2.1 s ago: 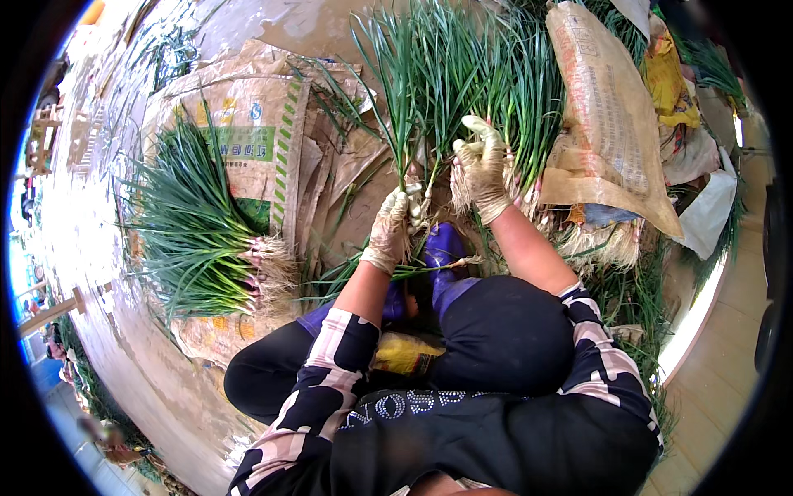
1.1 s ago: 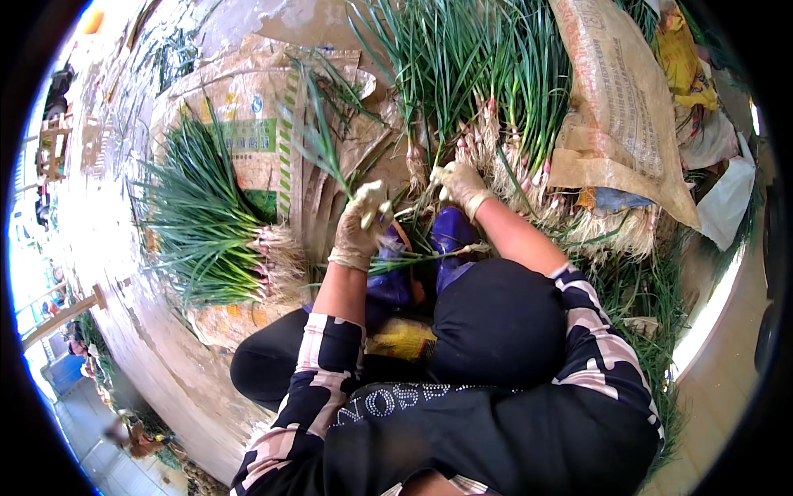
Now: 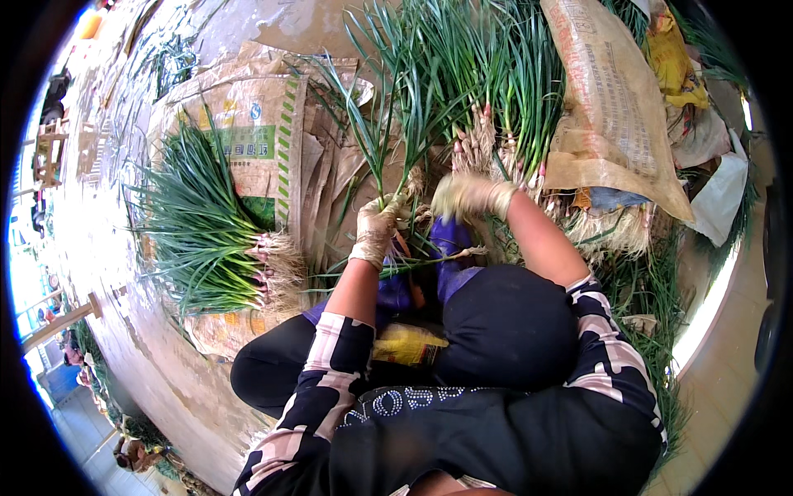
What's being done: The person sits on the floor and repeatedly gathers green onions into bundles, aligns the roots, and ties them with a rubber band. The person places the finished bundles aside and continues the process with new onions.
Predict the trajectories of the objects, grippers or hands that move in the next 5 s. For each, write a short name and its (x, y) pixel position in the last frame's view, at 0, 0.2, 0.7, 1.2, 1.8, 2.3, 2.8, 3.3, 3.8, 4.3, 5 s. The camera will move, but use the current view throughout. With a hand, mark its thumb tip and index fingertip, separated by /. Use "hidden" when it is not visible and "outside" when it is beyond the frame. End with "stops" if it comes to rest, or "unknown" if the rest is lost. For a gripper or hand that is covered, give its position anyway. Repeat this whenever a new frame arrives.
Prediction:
bunch of green onions: (382, 161) (385, 163) (403, 148) (412, 157) (399, 169) (416, 155) (326, 149) (402, 158) (403, 156) (381, 163) (377, 154)
left hand: (400, 197)/(406, 197) (408, 197)/(410, 198) (413, 200)/(413, 202) (424, 207)/(429, 211) (392, 220)/(385, 219) (373, 200)/(371, 182) (345, 172)/(360, 172) (434, 179)/(447, 181) (419, 185)/(434, 182) (418, 194)/(418, 198) (378, 191)/(402, 206)
right hand: (439, 204)/(434, 205) (414, 174)/(411, 136) (425, 173)/(427, 152) (435, 172)/(435, 168) (440, 106)/(427, 74) (536, 169)/(514, 175) (476, 112)/(491, 118) (443, 189)/(446, 199) (461, 145)/(444, 150) (408, 160)/(430, 153) (415, 178)/(396, 182)

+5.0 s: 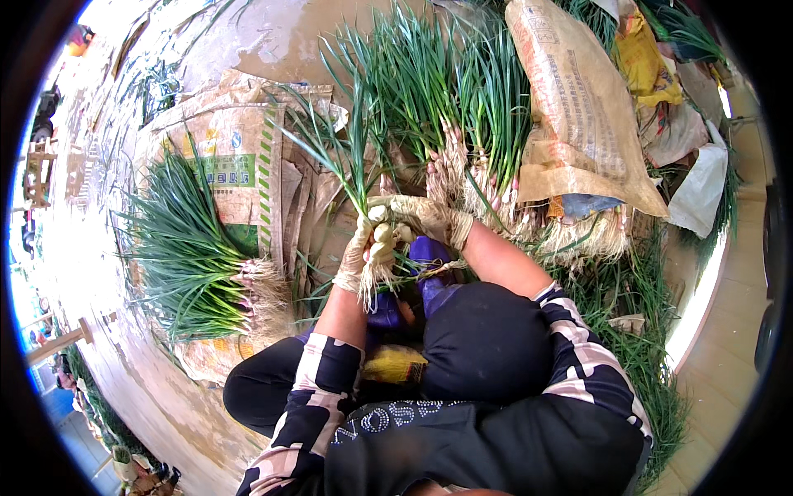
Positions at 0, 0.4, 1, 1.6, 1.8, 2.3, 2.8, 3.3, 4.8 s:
bunch of green onions: (354, 180) (318, 177) (319, 182) (323, 192) (324, 179) (347, 192) (369, 195) (390, 181) (345, 184)
left hand: (357, 216)/(380, 229) (343, 225)/(342, 222) (330, 212)/(334, 213) (346, 220)/(358, 224) (345, 202)/(352, 232) (379, 220)/(391, 210) (393, 231)/(403, 227) (411, 218)/(421, 218) (380, 210)/(388, 198)
right hand: (392, 202)/(374, 206) (441, 200)/(441, 208) (472, 185)/(470, 191) (463, 123)/(470, 127) (496, 126)/(506, 141) (425, 252)/(427, 242) (413, 190)/(409, 191) (419, 180)/(418, 172) (453, 184)/(447, 187)

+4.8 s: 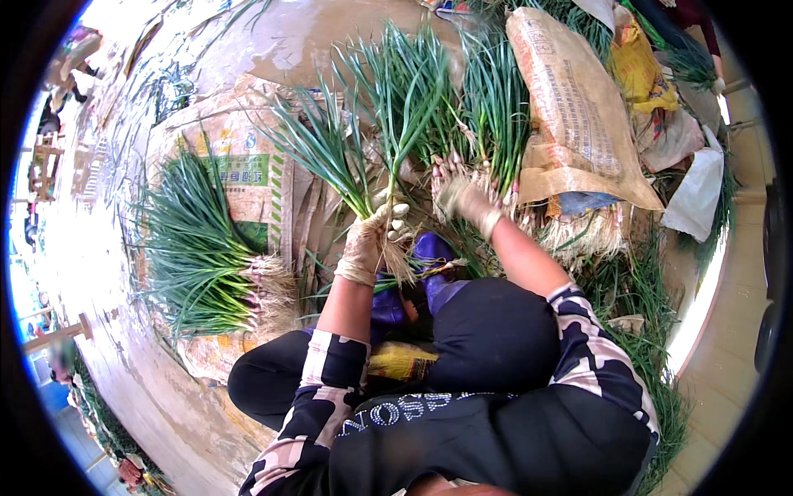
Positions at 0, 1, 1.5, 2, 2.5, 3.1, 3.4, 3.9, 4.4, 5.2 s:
bunch of green onions: (354, 184) (326, 170) (359, 178) (341, 189) (324, 196) (342, 190) (345, 192) (334, 177) (328, 210) (356, 190)
left hand: (388, 208)/(395, 198) (347, 198)/(364, 183) (390, 207)/(401, 204) (377, 221)/(381, 208) (340, 228)/(352, 205) (347, 223)/(363, 198) (363, 228)/(371, 215) (359, 219)/(360, 203) (365, 236)/(377, 221) (388, 238)/(393, 228)
right hand: (455, 187)/(450, 191) (443, 155)/(447, 150) (414, 213)/(413, 201) (463, 196)/(451, 221) (384, 259)/(393, 273) (385, 190)/(382, 193) (425, 217)/(424, 219) (439, 164)/(440, 167) (391, 228)/(384, 231) (382, 205)/(396, 204)

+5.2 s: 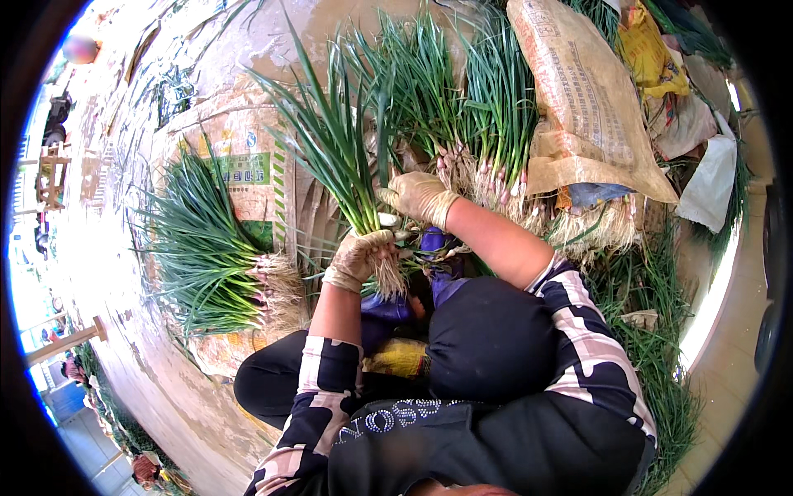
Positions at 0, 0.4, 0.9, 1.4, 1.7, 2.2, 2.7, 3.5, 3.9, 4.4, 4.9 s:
bunch of green onions: (353, 186) (349, 190) (349, 198) (331, 206) (289, 202) (289, 214) (305, 204) (355, 196) (354, 199) (355, 192) (285, 204)
left hand: (388, 234)/(393, 224) (369, 233)/(370, 211) (360, 236)/(369, 218) (356, 239)/(353, 223) (335, 223)/(341, 206) (317, 219)/(318, 204) (333, 224)/(341, 217) (397, 223)/(409, 219) (389, 229)/(400, 225) (397, 230)/(404, 227) (309, 220)/(311, 207)
right hand: (381, 200)/(396, 197) (413, 217)/(432, 225) (373, 206)/(355, 176) (423, 164)/(413, 171) (385, 236)/(374, 235) (416, 225)/(413, 227) (469, 127)/(462, 129) (455, 172)/(450, 180) (399, 216)/(399, 210) (397, 193)/(392, 199) (403, 235)/(403, 237)

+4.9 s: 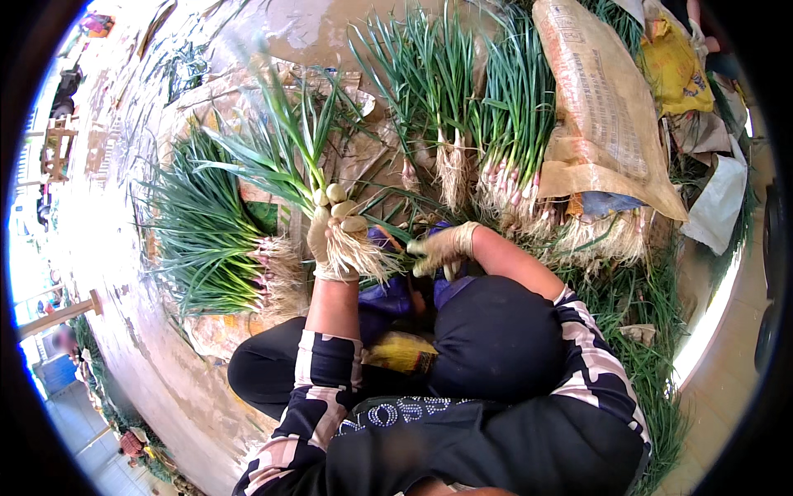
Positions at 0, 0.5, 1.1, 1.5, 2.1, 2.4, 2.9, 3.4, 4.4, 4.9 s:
bunch of green onions: (301, 184) (356, 188) (381, 180) (358, 183) (379, 187) (351, 181) (352, 182) (347, 190) (352, 190) (354, 192)
left hand: (324, 202)/(328, 190) (371, 220)/(389, 202) (409, 223)/(414, 215) (396, 230)/(403, 219) (405, 216)/(413, 207) (372, 209)/(379, 187) (379, 218)/(388, 199) (381, 220)/(391, 210) (382, 222)/(391, 216) (377, 215)/(384, 201)
right hand: (417, 227)/(416, 229) (459, 141)/(470, 128) (419, 195)/(419, 193) (449, 248)/(467, 250) (412, 168)/(412, 180) (416, 210)/(422, 220) (459, 121)/(458, 126) (428, 172)/(428, 167) (428, 149)/(425, 144) (444, 136)/(432, 135)

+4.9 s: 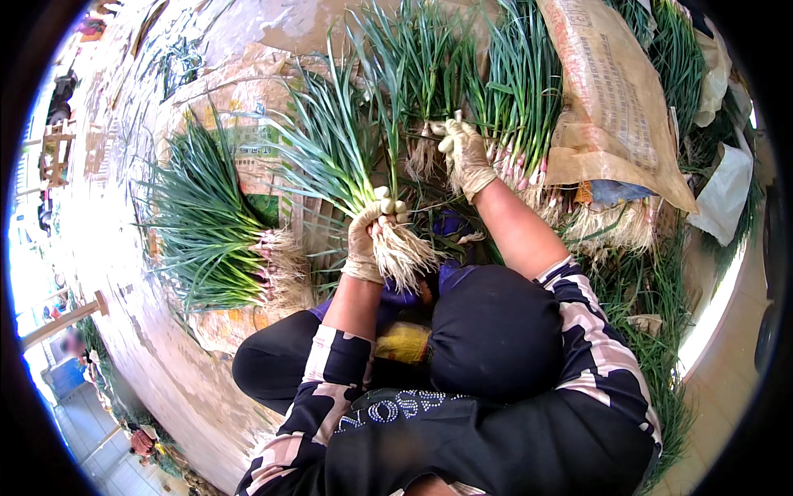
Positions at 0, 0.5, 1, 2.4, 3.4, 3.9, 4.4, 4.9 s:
bunch of green onions: (352, 184) (349, 183) (332, 182) (281, 177) (330, 185) (281, 180) (314, 185) (334, 182)
single green onion: hidden hidden hidden hidden (443, 128) (418, 259) (430, 257) (430, 257)
left hand: (376, 206)/(383, 192) (367, 205)/(374, 189) (353, 206)/(365, 188) (334, 210)/(341, 181) (359, 209)/(368, 193) (326, 203)/(338, 190) (342, 197)/(354, 177) (352, 201)/(377, 182)
right hand: (442, 123)/(429, 122) (403, 164)/(403, 165) (417, 149)/(425, 152) (459, 244)/(464, 243) (461, 177)/(439, 171) (453, 250)/(455, 249) (488, 123)/(489, 129) (468, 140)/(477, 139)

